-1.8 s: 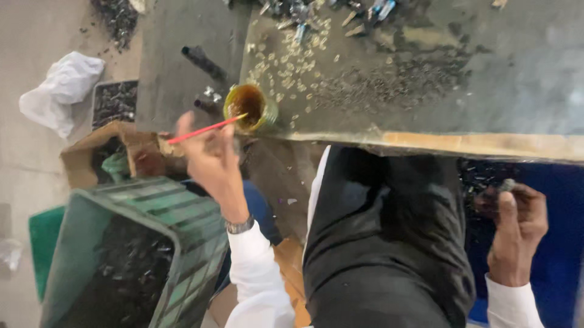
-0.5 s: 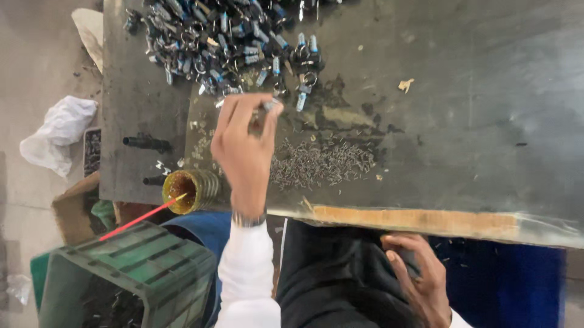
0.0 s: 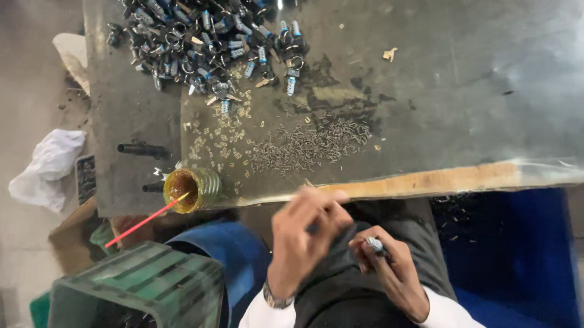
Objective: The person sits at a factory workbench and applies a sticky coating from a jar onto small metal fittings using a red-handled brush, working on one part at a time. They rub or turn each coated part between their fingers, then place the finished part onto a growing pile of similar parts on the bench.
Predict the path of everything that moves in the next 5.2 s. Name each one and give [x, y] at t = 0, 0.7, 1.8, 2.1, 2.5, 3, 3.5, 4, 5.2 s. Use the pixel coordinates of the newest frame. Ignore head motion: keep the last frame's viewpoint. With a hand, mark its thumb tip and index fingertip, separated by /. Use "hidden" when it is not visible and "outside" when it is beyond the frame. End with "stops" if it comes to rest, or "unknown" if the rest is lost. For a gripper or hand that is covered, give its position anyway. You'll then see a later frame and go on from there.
small metal lock cylinder with key: [374, 245] [348, 247] [308, 259] [310, 250] [304, 259] [309, 224] [312, 222] [325, 216] [299, 256]
left hand: [337, 211]/[344, 199] [298, 247]/[295, 239] [271, 256]/[268, 251] [272, 252]/[266, 246] [270, 252]/[269, 249] [254, 257]/[255, 256] [254, 254]/[255, 254] [247, 253]/[252, 254] [240, 260]/[241, 257]
right hand: [361, 242]/[351, 241] [332, 254]/[329, 250] [292, 253]/[293, 247] [293, 249]/[293, 243] [290, 250]/[295, 243] [304, 224]/[305, 216] [302, 222]/[304, 209] [329, 222]/[325, 218] [301, 267]/[296, 252]

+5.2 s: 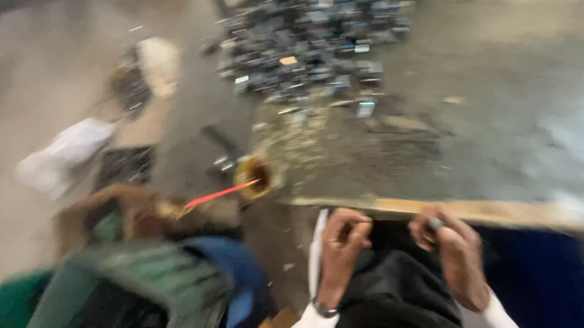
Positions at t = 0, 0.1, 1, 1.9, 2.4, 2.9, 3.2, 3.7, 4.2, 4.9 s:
small metal lock cylinder with key: [435, 223] [429, 222] [386, 216] [447, 218] [449, 209] [451, 211] [458, 222] [444, 224] [428, 228] [422, 224]
left hand: [367, 223]/[367, 222] [363, 220]/[362, 215] [353, 220]/[351, 214] [427, 220]/[428, 215] [433, 209]/[435, 205] [421, 220]/[426, 214] [423, 226]/[427, 221] [428, 229]/[429, 226] [422, 227]/[420, 223] [416, 224]/[413, 218]
right hand: [446, 228]/[423, 224] [428, 199]/[405, 207] [383, 205]/[371, 211] [451, 227]/[450, 224] [454, 216]/[452, 216] [464, 217]/[449, 217] [470, 226]/[456, 226] [451, 234]/[443, 233] [435, 236]/[431, 234] [434, 226]/[410, 226]

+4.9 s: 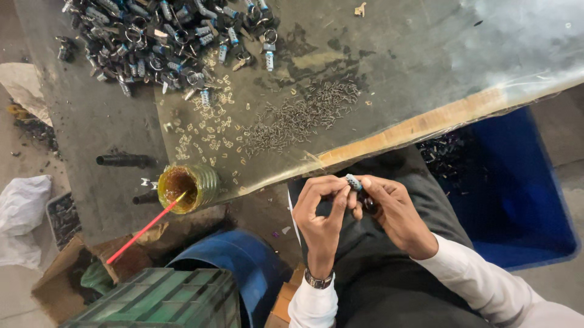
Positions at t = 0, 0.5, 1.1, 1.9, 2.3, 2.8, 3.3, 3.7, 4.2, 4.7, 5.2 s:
red-handled brush: [146, 229] [146, 229] [146, 229] [150, 220] [170, 248] [290, 220] [294, 215] [295, 208] [254, 210] [159, 225] [159, 225]
small metal lock cylinder with key: [354, 183] [354, 180] [358, 182] [335, 200] [334, 206] [359, 189] [357, 186] [353, 185] [366, 178] hidden hidden
left hand: [346, 189]/[341, 184] [345, 185]/[340, 179] [351, 185]/[343, 181] [155, 227]/[128, 227] [140, 273]/[154, 264] [272, 232]/[274, 224] [281, 223]/[281, 217] [275, 218]/[278, 214] [228, 222]/[237, 217] [187, 223]/[200, 221] outside
right hand: [368, 179]/[347, 186] [366, 176]/[344, 175] [366, 178]/[353, 180] [339, 207]/[330, 197] [340, 213]/[335, 205] [367, 196]/[368, 191] [363, 192]/[366, 187] [360, 193]/[362, 187] [374, 183]/[375, 178] [444, 138]/[452, 126] [463, 137]/[467, 119]

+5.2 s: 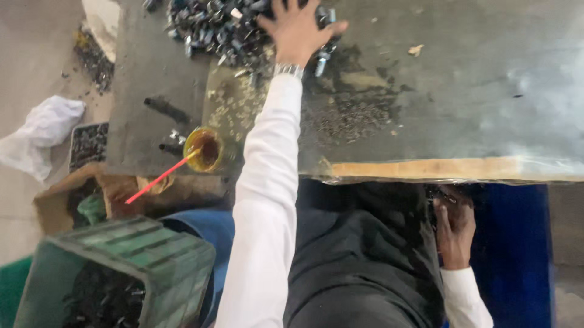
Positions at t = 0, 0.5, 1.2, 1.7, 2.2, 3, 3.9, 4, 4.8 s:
small metal lock cylinder with key: hidden hidden [363, 133] [390, 193] [390, 191] [339, 197] [317, 202] [317, 201] [327, 196]
left hand: [351, 18]/outside [322, 59]/[320, 23] [348, 154]/[343, 136] [352, 193]/[341, 180] [353, 169]/[350, 146] [312, 193]/[311, 188] [306, 197]/[302, 191] [305, 196]/[301, 190] [164, 181]/[139, 175]
right hand: [435, 188]/[444, 174] [445, 187]/[448, 173] [395, 203]/[388, 166] [395, 194]/[376, 190] [395, 191]/[384, 198] [347, 199]/[341, 198] [316, 211]/[323, 207] [316, 211]/[321, 206] [331, 199]/[332, 199]

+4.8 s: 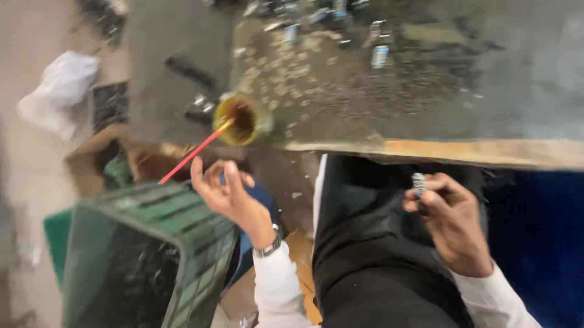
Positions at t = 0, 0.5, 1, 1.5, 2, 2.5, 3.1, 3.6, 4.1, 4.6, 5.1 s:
red-handled brush: [196, 151] [192, 154] [266, 181] [327, 187] [320, 185] [195, 139] [202, 150] stops
small metal lock cylinder with key: [419, 186] [402, 188] [400, 183] [417, 180] [423, 184] hidden hidden hidden hidden hidden hidden
small metal lock cylinder with key: [380, 54] [380, 54] [380, 54] [380, 54] [380, 54] [380, 54] [384, 49] [401, 181] [406, 200] [404, 191] [396, 196]
left hand: [229, 166]/[199, 158] [185, 157]/[184, 151] [239, 199]/[250, 186] [307, 200]/[317, 189] [298, 199]/[308, 186] [194, 142]/[168, 144] [427, 49]/[415, 31] [493, 193]/[496, 172] [435, 132]/[439, 111] [432, 157]/[437, 143] [404, 196]/[403, 189]
right hand: [426, 191]/[425, 190] [407, 197]/[415, 197] [407, 194]/[415, 193] [424, 190]/[432, 187] [430, 194]/[436, 192] [518, 181]/[516, 172] [529, 195]/[526, 182] [441, 214]/[436, 188] [430, 203]/[423, 206] [431, 196]/[431, 188] [412, 206]/[413, 203]

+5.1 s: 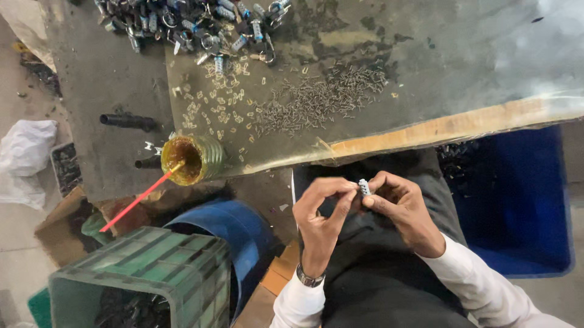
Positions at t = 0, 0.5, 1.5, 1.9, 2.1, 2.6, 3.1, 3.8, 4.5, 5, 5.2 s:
red-handled brush: [143, 196] [143, 196] [138, 183] [135, 209] [138, 230] [271, 200] [275, 198] [224, 211] [151, 179] stops
small metal lock cylinder with key: [365, 189] [356, 200] [321, 189] [313, 192] [323, 189] [335, 185] [336, 184] [352, 182] hidden hidden hidden
left hand: [352, 193]/[348, 187] [344, 207]/[341, 203] [127, 184]/[126, 180] [113, 213]/[117, 207] [119, 239]/[122, 232] [255, 206]/[261, 199] [260, 204]/[266, 197] [201, 225]/[211, 216] [279, 129]/[272, 127] outside outside
right hand: [367, 199]/[368, 195] [354, 214]/[361, 202] [323, 200]/[317, 189] [315, 202]/[308, 192] [324, 200]/[320, 192] [340, 192]/[337, 187] [343, 191]/[338, 188] [362, 191]/[355, 189] [475, 158]/[467, 132] [475, 179]/[479, 163] [445, 184]/[438, 171]

